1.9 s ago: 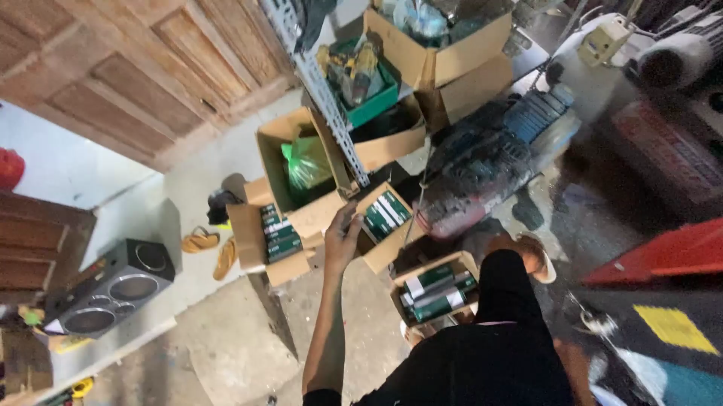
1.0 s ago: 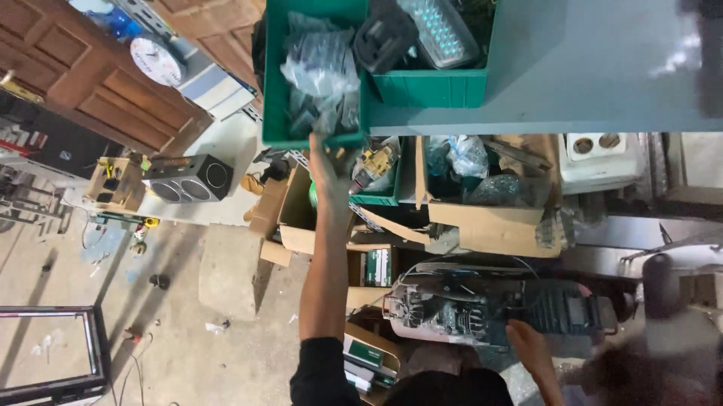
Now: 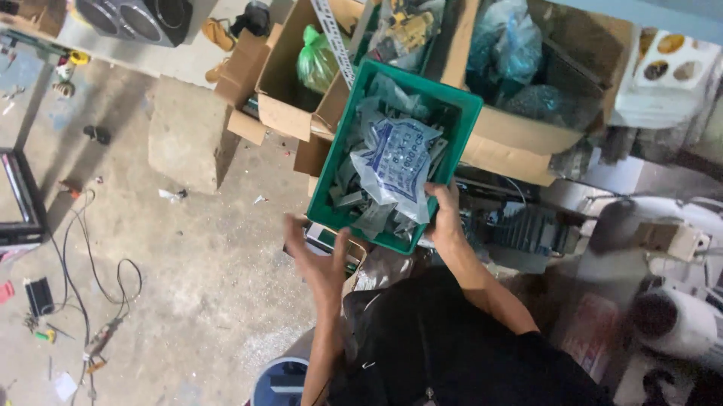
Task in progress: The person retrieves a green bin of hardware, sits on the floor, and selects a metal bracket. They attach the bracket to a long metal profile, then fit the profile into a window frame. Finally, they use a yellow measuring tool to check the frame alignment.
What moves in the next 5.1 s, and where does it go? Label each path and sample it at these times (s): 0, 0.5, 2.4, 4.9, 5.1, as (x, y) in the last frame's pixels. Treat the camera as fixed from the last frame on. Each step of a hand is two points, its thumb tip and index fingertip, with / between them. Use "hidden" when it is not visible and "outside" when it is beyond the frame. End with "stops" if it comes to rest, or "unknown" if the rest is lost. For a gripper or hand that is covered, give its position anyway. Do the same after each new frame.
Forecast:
green plastic bin of hardware: (393, 156) (429, 220) hidden (442, 227) (427, 233)
clear plastic bag with blue print: (395, 161) (465, 169) outside stops
left hand: (349, 230)/(287, 217) (451, 149)/(462, 133) unknown
right hand: (422, 183)/(428, 166) (463, 223)/(470, 204) unknown

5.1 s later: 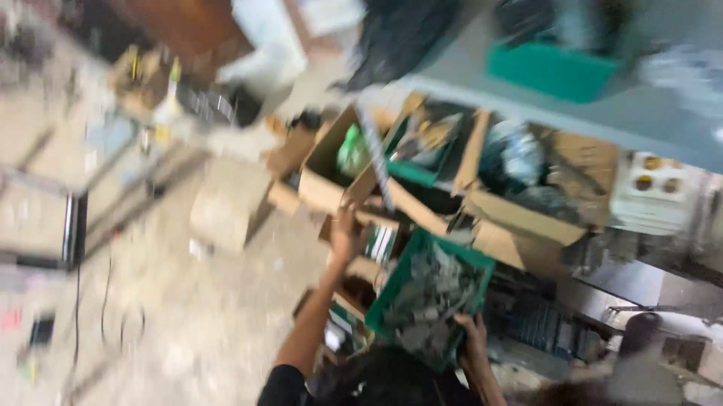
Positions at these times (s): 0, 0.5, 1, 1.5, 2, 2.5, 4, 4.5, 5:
green plastic bin of hardware: (430, 299) (283, 275) (123, 283) (19, 291) outside outside outside outside outside
left hand: (369, 223)/(357, 203) (226, 339)/(229, 341) outside (36, 376)/(44, 373) outside outside outside outside outside
right hand: (456, 316)/(463, 301) (304, 279)/(311, 273) (135, 281)/(148, 272) (26, 282)/(47, 271) outside outside outside outside outside

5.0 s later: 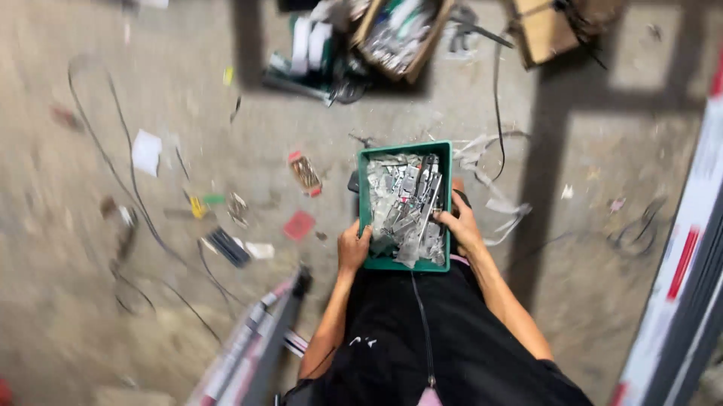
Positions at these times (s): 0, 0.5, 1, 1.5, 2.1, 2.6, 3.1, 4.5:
green plastic bin of hardware: (406, 206) (417, 147) (406, 123) (400, 122) stops
left hand: (369, 226)/(368, 229) (393, 167)/(387, 159) (395, 145)/(391, 144) (385, 120)/(388, 125) (395, 122)/(390, 119) (395, 112)/(391, 113) (397, 113)/(391, 111) (392, 121)/(388, 121)
right hand: (434, 214)/(442, 188) (440, 146)/(436, 144) (423, 115)/(422, 112) (421, 123)/(421, 113) (410, 99)/(403, 88) (391, 88)/(384, 83) (401, 107)/(393, 107) (395, 114)/(389, 115)

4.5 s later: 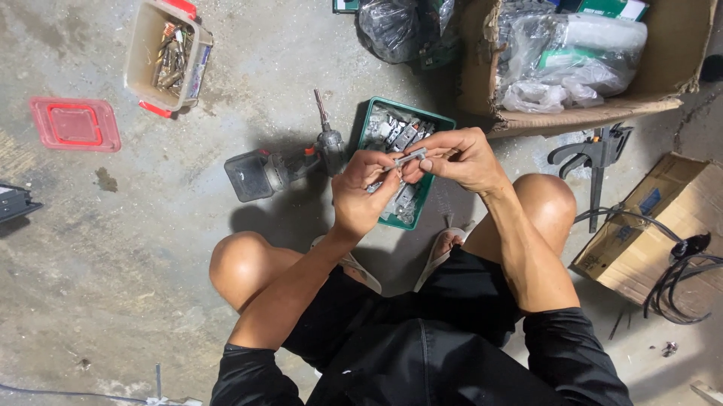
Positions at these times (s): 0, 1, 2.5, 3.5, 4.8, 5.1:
left hand: (396, 171)/(393, 164) (351, 129)/(358, 130) (309, 285)/(307, 268) unknown
right hand: (418, 167)/(406, 154) (419, 142)/(422, 163) (508, 238)/(497, 249) unknown

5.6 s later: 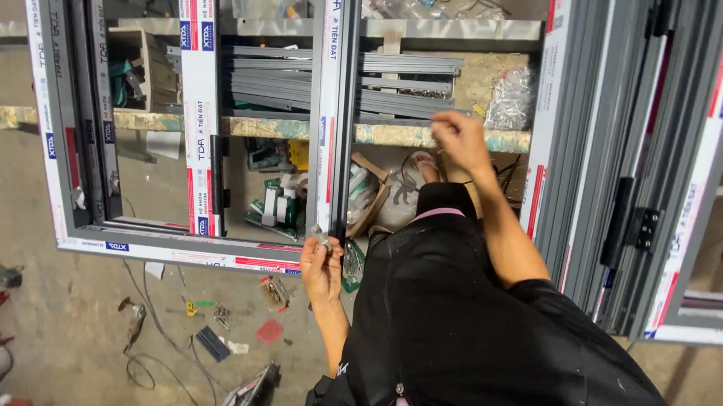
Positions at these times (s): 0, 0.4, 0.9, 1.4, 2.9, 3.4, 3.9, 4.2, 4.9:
small metal bracket: (322, 239) (332, 209) (348, 177) (347, 169) hidden (314, 276) (324, 317) (320, 346) (324, 362)
long gray metal profile strip: hidden (390, 83) (404, 85) (450, 99) (597, 28) (421, 100) (403, 189) (382, 231) (357, 250)
left hand: (324, 246)/(318, 237) (336, 216)/(330, 202) (353, 185)/(349, 180) (352, 176)/(345, 171) (392, 175)/(398, 174) (323, 279)/(322, 277) (332, 324)/(329, 320) (325, 352)/(322, 349) (329, 368)/(329, 365)
right hand: (431, 129)/(428, 119) (466, 66)/(464, 76) (461, 93)/(461, 96) (535, 114)/(534, 119) unknown

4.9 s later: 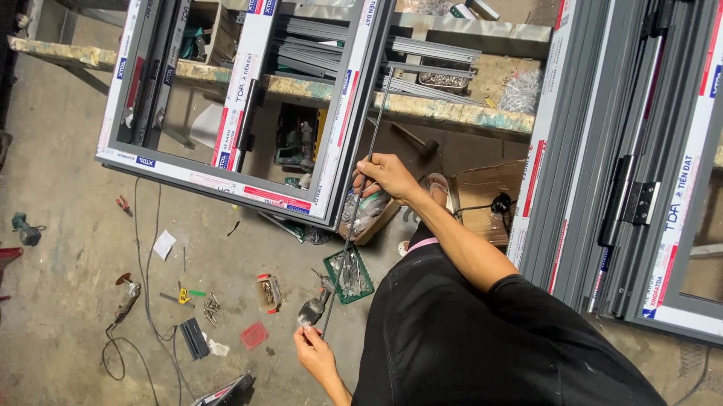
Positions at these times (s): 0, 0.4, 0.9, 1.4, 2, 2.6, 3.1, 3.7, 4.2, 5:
small metal bracket: (304, 323) (296, 325) (291, 342) (313, 316) (284, 279) (249, 219) (253, 218) (232, 266) (277, 318) (271, 381)
long gray metal profile strip: (357, 203) (357, 204) (353, 223) (367, 198) (341, 237) (298, 271) (295, 273) (310, 279) (371, 272) (296, 293)
left hand: (308, 329)/(308, 328) (300, 331)/(299, 329) (294, 349)/(297, 347) (316, 323)/(315, 320) (289, 279)/(291, 285) (250, 222)/(257, 216) (253, 224)/(259, 219) (229, 268)/(245, 267) (277, 320)/(281, 316) (268, 381)/(271, 379)
right hand: (356, 164)/(357, 174) (358, 169)/(357, 178) (350, 191)/(352, 197) (359, 183)/(356, 196) (339, 202)/(326, 209) (303, 266)/(293, 272) (298, 272)/(293, 283) (301, 282)/(303, 291) (355, 274)/(360, 286) (286, 320)/(298, 316)

